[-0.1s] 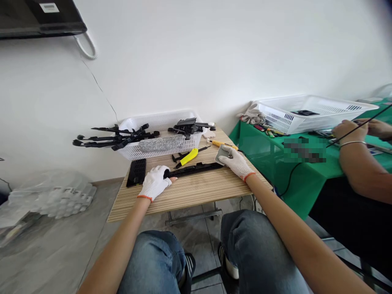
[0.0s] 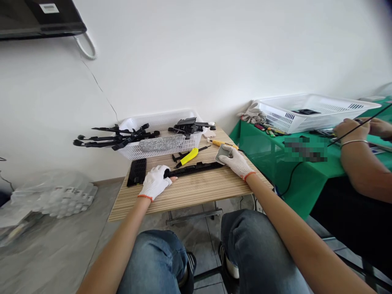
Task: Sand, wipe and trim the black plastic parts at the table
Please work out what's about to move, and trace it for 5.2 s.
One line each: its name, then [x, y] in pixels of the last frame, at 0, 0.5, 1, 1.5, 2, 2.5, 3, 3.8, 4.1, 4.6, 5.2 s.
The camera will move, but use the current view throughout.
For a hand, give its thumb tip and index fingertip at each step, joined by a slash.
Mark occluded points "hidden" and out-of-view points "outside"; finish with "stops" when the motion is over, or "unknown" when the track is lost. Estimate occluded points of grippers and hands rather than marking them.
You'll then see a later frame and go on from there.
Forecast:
grey and white sanding sponge: [224, 154] [225, 152] [230, 149] [229, 149] [230, 148] [221, 149] [254, 143] [213, 150] [219, 142] [189, 158] [180, 164]
left hand: [174, 176]/[169, 171] [174, 176]/[169, 172] [175, 178]/[169, 173] [175, 178]/[169, 173] [175, 178]/[169, 172] [174, 178]/[169, 173] [173, 179]/[170, 173] [174, 177]/[170, 172] [173, 177]/[171, 169] [173, 177]/[171, 166] [173, 178]/[166, 159]
right hand: [220, 157]/[223, 147] [219, 157]/[224, 145] [223, 154]/[231, 142] [223, 153]/[228, 146] [224, 152]/[230, 144] [217, 157]/[219, 147] [236, 148]/[238, 140] [208, 160]/[208, 159] [216, 151]/[215, 149] [189, 172]/[186, 167] [176, 168]/[175, 165]

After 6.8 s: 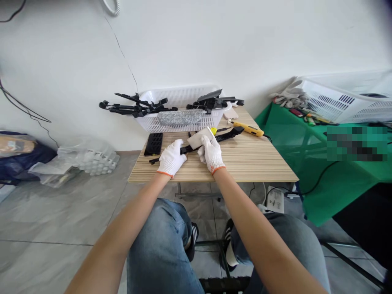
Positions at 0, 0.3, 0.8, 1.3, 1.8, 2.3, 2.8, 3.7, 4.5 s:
grey and white sanding sponge: [200, 138] [202, 132] [192, 139] [198, 136] [220, 128] [225, 135] [223, 137] [224, 136] [228, 132]
left hand: [184, 154]/[182, 142] [185, 153]/[181, 143] [186, 153]/[181, 144] [184, 154]/[180, 141] [184, 154]/[179, 142] [184, 154]/[179, 142] [186, 155]/[182, 146] [184, 155]/[182, 149] [186, 152]/[182, 150]
right hand: [201, 137]/[199, 138] [199, 143]/[199, 130] [191, 144]/[190, 136] [190, 145]/[190, 137] [214, 137]/[217, 128] [225, 133]/[224, 134] [229, 132]/[225, 134] [222, 133]/[220, 137] [226, 132]/[226, 132]

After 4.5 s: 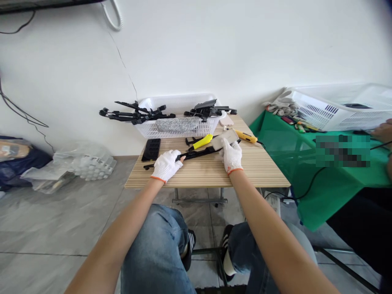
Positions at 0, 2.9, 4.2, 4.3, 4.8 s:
grey and white sanding sponge: [224, 139] hidden [195, 154] [196, 153] [202, 152]

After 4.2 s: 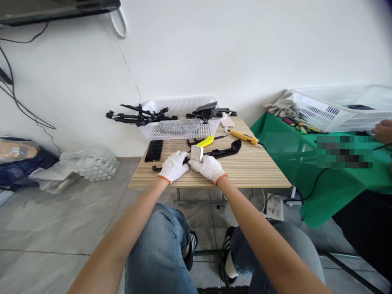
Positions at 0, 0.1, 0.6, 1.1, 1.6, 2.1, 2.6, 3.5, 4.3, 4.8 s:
grey and white sanding sponge: [197, 154] [197, 153] [204, 153] [204, 156] [199, 154] [197, 158] [231, 152] [192, 154] [230, 149] [191, 157]
left hand: [188, 164]/[187, 159] [188, 164]/[187, 158] [186, 164]/[186, 162] [184, 163]/[183, 163] [183, 162]/[182, 162] [182, 159]/[181, 160] [183, 161]/[182, 161] [182, 160]/[182, 162] stops
right hand: [189, 162]/[197, 164] [190, 159]/[197, 161] [199, 156]/[208, 161] [221, 150]/[221, 160] [192, 161]/[200, 163] [189, 164]/[195, 165] [222, 157]/[230, 157] [186, 161]/[195, 161] [225, 156]/[228, 157] [188, 165]/[194, 164]

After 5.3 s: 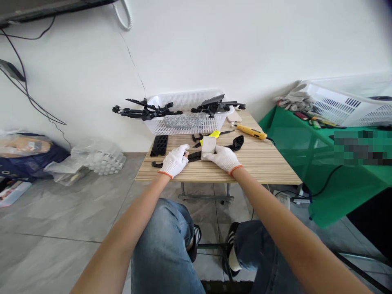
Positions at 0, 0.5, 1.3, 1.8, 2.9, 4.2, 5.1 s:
grey and white sanding sponge: [208, 147] [237, 143] [207, 146] [241, 139] [233, 141] [195, 151] [199, 151]
right hand: [203, 154]/[210, 154] [229, 152]/[235, 152] [202, 152]/[209, 153] [233, 143]/[238, 146] [226, 146]/[232, 150] [189, 162]/[200, 139] [199, 161]/[200, 139]

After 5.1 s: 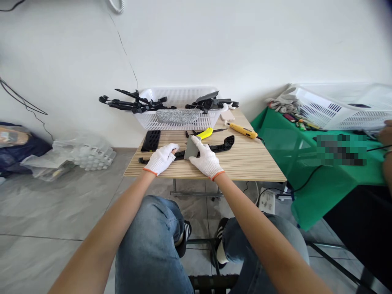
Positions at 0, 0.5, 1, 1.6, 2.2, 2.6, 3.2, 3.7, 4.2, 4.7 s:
long black plastic part: [186, 154] [188, 152] [188, 152] [189, 153] [193, 157] [201, 153] [204, 154] [211, 151] [224, 138] [221, 135]
grey and white sanding sponge: [192, 148] [226, 141] [245, 127] [218, 133] stops
yellow rotary tool: [243, 131] [243, 131] [243, 131] [243, 131] [243, 131] [243, 131] [240, 129] [277, 140] [252, 138] [236, 147]
left hand: [173, 152]/[177, 150] [173, 152]/[178, 150] [174, 152]/[178, 150] [181, 158]/[179, 151] [181, 157]/[176, 148] [177, 155]/[174, 151] [178, 157]/[174, 155] [184, 154]/[179, 151] [208, 145]/[203, 141] [202, 143]/[204, 137]
right hand: [191, 158]/[193, 136] [224, 149]/[232, 132] [236, 145]/[232, 139] [230, 147]/[228, 142] [219, 158]/[224, 158] [251, 143]/[250, 148] [245, 137]/[247, 132] [274, 150]/[282, 148] [248, 147]/[251, 145] [236, 156]/[240, 151]

